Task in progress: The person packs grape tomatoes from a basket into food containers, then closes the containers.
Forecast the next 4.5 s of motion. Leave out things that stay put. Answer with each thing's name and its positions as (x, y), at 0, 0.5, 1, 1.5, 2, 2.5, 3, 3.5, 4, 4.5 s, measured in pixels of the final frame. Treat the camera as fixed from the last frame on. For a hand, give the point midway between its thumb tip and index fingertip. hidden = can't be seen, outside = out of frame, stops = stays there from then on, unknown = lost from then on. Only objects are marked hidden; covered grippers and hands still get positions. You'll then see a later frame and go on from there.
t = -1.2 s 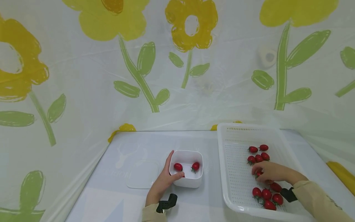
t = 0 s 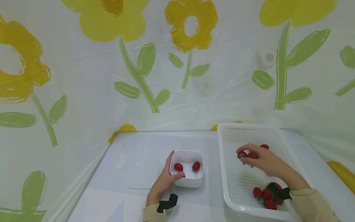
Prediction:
red grape tomato: (242, 155) (231, 158) (219, 162) (209, 161) (206, 159) (196, 164) (193, 167) (193, 168) hidden hidden
right hand: (239, 158) (228, 160) (215, 164) (206, 162) (201, 160) (192, 165) (188, 169) stops

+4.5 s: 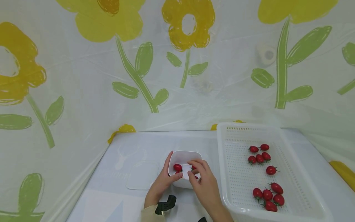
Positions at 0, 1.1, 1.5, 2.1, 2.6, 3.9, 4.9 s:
red grape tomato: (267, 195) (267, 195) (267, 195) (267, 195) (267, 195) (265, 195) (252, 166)
right hand: (187, 169) (216, 161) (225, 164) (244, 160) (259, 167) (255, 191) (248, 172)

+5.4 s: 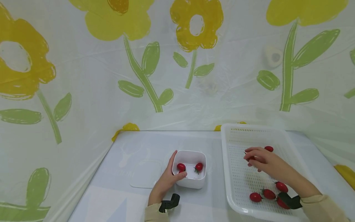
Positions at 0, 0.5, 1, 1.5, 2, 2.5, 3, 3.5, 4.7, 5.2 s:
red grape tomato: (251, 158) (240, 157) (227, 153) (211, 160) (203, 160) (191, 167) stops
right hand: (246, 162) (237, 157) (223, 155) (208, 159) (201, 159) (188, 167) (187, 169) (189, 168) (192, 170) (216, 161)

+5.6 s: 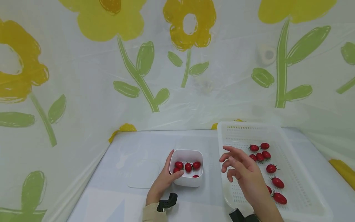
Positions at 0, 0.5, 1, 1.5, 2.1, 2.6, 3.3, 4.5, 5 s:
red grape tomato: (251, 190) (251, 190) (251, 190) (251, 190) (249, 191) (249, 192) (249, 183) (236, 166) (228, 164)
right hand: (227, 153) (230, 161) (240, 167) (243, 178) (246, 188) (247, 194) (246, 189) (233, 169) (226, 166)

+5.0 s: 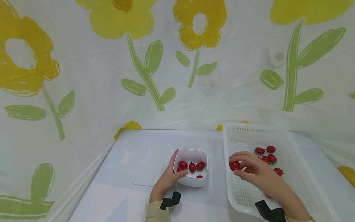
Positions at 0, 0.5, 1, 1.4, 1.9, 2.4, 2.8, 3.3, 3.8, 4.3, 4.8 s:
red grape tomato: (235, 165) (228, 160) (219, 157) (207, 160) (198, 167) (194, 169) (192, 174) (188, 175) stops
right hand: (232, 168) (226, 161) (217, 157) (203, 161) (193, 169) (190, 170) (192, 169) (192, 167) (191, 168) (198, 164) (208, 161)

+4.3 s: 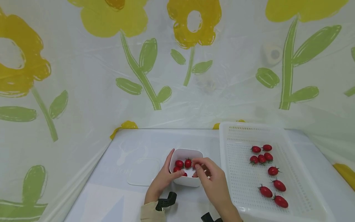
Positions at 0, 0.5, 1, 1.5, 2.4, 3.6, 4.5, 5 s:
red grape tomato: (266, 192) (266, 192) (266, 192) (266, 192) (266, 192) (265, 175) (258, 169) (249, 186)
right hand: (193, 164) (203, 161) (215, 165) (233, 166) (254, 184) (261, 178) (257, 172) (250, 186)

